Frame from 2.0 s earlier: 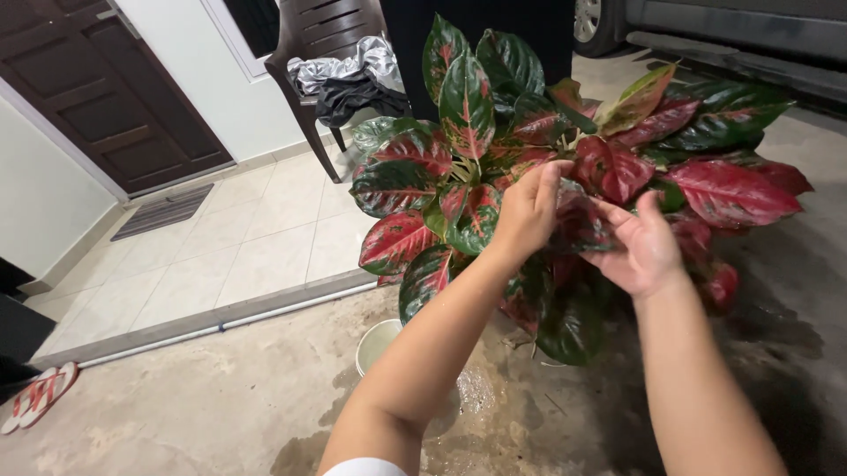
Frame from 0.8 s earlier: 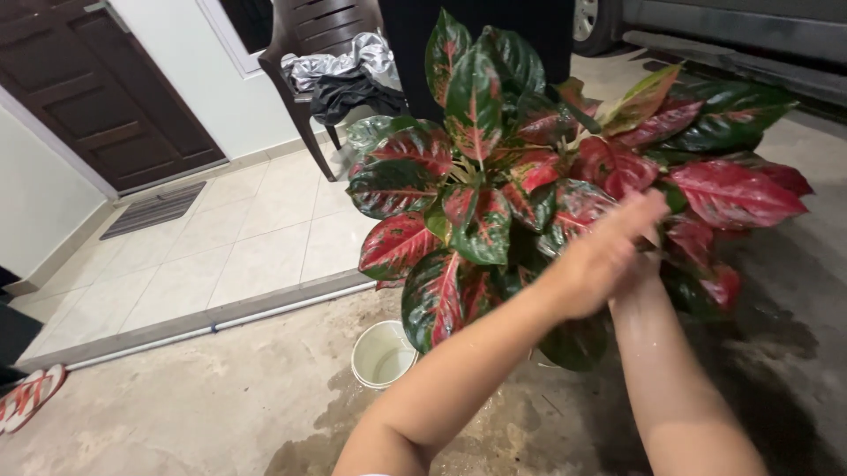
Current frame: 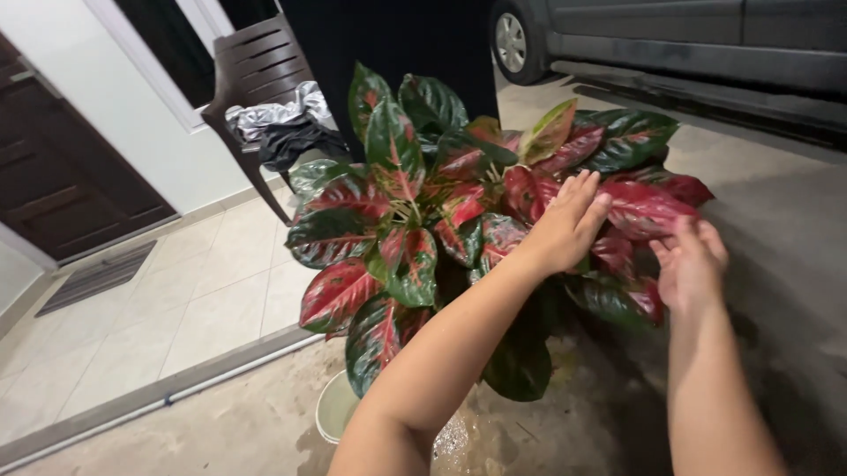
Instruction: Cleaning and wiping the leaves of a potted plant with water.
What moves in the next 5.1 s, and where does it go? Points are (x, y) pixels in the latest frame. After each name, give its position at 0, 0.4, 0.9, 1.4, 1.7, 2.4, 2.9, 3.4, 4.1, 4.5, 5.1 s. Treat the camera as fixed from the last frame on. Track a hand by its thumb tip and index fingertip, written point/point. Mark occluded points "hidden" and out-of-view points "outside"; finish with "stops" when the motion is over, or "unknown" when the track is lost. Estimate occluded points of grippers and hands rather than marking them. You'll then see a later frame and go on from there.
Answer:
large red leaf: (644, 209) (621, 219) (639, 213) (640, 235) (652, 216) stops
left hand: (604, 203)/(594, 173) (604, 169)/(565, 167) (652, 227)/(620, 200) (716, 299)/(722, 255) (634, 192)/(637, 166) (626, 235)/(601, 209) (664, 291)/(640, 240) (679, 321)/(670, 246) (596, 261)/(589, 242) (577, 223)/(560, 223) (585, 236)/(580, 238)
right hand: (694, 220)/(691, 212) (693, 212)/(621, 196) (672, 223)/(607, 195) (726, 228)/(673, 207) (777, 214)/(705, 187) (666, 229)/(618, 221) (669, 239)/(627, 227) (706, 231)/(650, 239) (641, 239)/(613, 230) (596, 232)/(572, 224) (634, 234)/(567, 233)

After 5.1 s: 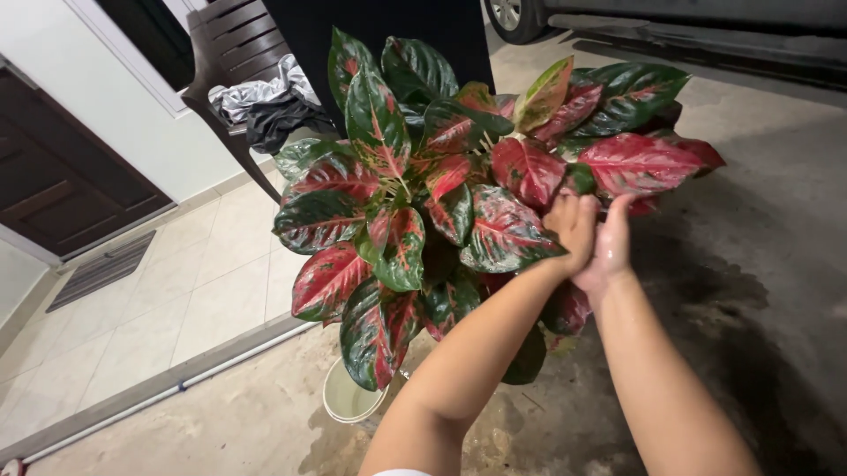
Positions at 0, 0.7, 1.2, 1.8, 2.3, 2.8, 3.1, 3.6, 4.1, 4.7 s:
green leaf with pink veins: (507, 231) (463, 226) (460, 227) (501, 221) (505, 234) stops
left hand: (585, 202)/(581, 203) (545, 185)/(573, 179) (526, 169)/(557, 168) (562, 195)/(529, 185) (588, 242)/(567, 211) (561, 245)/(551, 217) (540, 226)/(543, 222) (526, 216)/(540, 220) (529, 219)/(540, 221) (567, 243)/(582, 250)
right hand: (635, 197)/(565, 199) (691, 176)/(631, 175) (623, 192)/(558, 203) (606, 199)/(542, 190) (632, 201)/(567, 204) (600, 193)/(567, 200) (564, 217)/(558, 215) (565, 226)/(563, 215) (585, 217)/(578, 208) (619, 208)/(628, 210)

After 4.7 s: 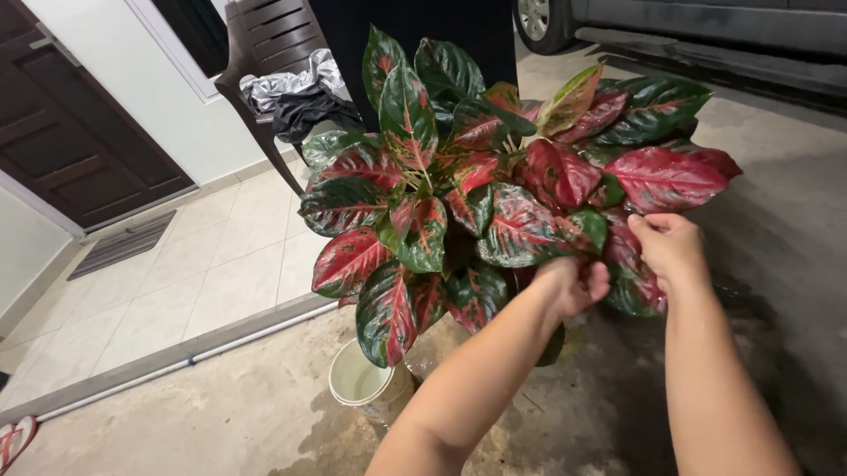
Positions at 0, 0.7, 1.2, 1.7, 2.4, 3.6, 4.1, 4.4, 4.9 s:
green leaf with pink veins: (525, 227) (525, 227) (525, 227) (525, 227) (525, 227) (525, 227) (500, 191) (495, 185) (516, 176)
left hand: (579, 248)/(593, 255) (575, 239)/(588, 236) (552, 222)/(586, 218) (546, 199)/(573, 193) (581, 237)/(586, 228) (603, 322)/(592, 273) (550, 220)/(550, 197) (529, 202)/(531, 206) (550, 195)/(552, 190)
right hand: (635, 215)/(644, 218) (609, 235)/(606, 223) (561, 261)/(558, 224) (557, 295)/(557, 246) (580, 244)/(566, 248) (588, 231)/(564, 231) (575, 228)/(563, 229) (544, 241)/(543, 236) (566, 225)/(576, 208)

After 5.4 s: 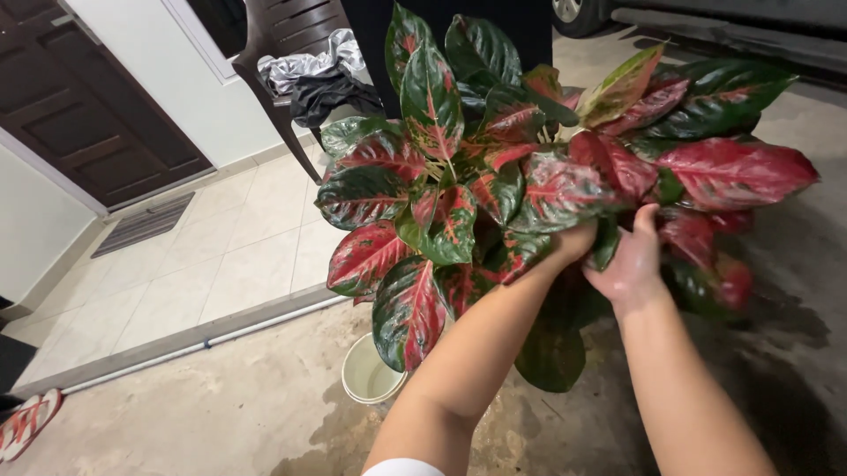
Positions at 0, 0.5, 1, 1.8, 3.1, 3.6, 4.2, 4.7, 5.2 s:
green leaf with pink veins: (565, 193) (553, 222) (553, 222) (558, 248) (564, 246) (562, 239) (555, 238) (543, 238) (557, 234)
left hand: (604, 213)/(604, 206) (634, 267)/(628, 227) (618, 270)/(627, 250) (561, 212)/(553, 177) (570, 217)/(541, 182) (671, 326)/(618, 241) (544, 220)/(512, 182) (599, 284)/(570, 217) (637, 296)/(628, 221)
right hand: (651, 198)/(580, 196) (663, 215)/(592, 217) (654, 203)/(587, 223) (600, 206)/(536, 195) (659, 222)/(560, 219) (688, 227)/(586, 225) (649, 219)/(548, 211) (638, 220)/(552, 207) (706, 210)/(608, 197)

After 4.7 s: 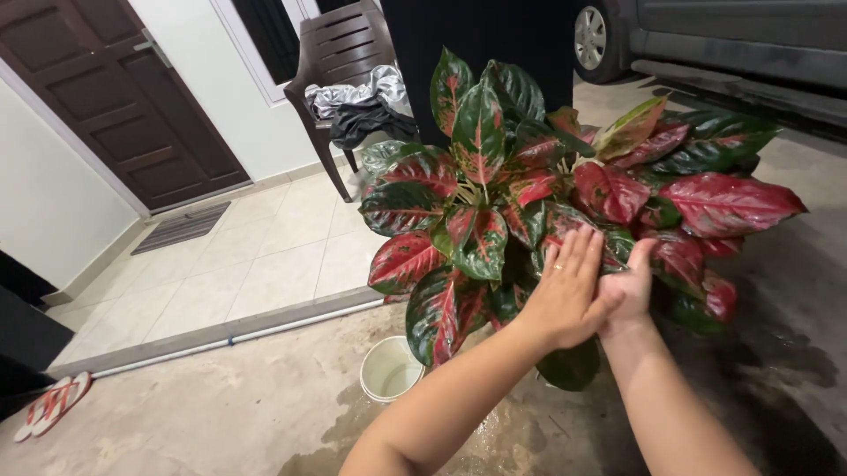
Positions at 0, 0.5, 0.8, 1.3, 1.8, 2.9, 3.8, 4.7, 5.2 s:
green leaf with pink veins: (572, 238) (586, 229) stops
left hand: (617, 291)/(593, 232) (650, 297)/(644, 234) (665, 253)/(660, 205) (653, 220)/(644, 212) (623, 210)/(601, 223) (651, 243)/(673, 218) (672, 241)/(659, 210) (741, 347)/(754, 281) (691, 215)/(696, 173)
right hand: (654, 239)/(576, 225) (716, 235)/(627, 221) (743, 234)/(718, 238) (642, 256)/(654, 254) (646, 227)/(621, 214) (742, 229)/(658, 223) (687, 233)/(657, 217) (757, 270)/(735, 239) outside/(776, 223)

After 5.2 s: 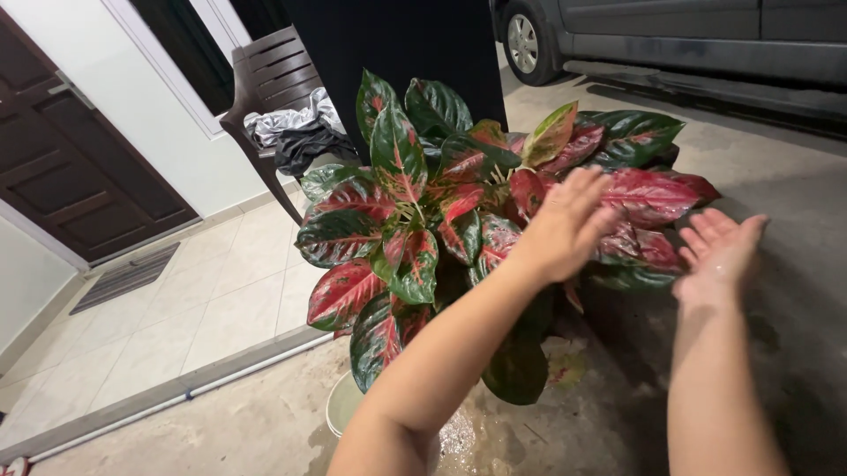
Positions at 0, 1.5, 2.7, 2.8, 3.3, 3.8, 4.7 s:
large red leaf: (648, 197) (609, 211) (633, 201) stops
green leaf with pink veins: (496, 249) (496, 249) (496, 249) (496, 249) (516, 242) (514, 232) (499, 266)
left hand: (614, 218)/(614, 176) (658, 236)/(639, 209) (481, 149)/(480, 150) (469, 167)/(466, 169) (495, 238)/(494, 211) (551, 283)/(544, 229) (388, 273)/(403, 282)
right hand: (764, 219)/(701, 210) (676, 223)/(634, 199) (627, 203)/(554, 197) (609, 206)/(538, 209) (526, 233)/(505, 216) (558, 242)/(542, 217) (474, 221)/(469, 215)

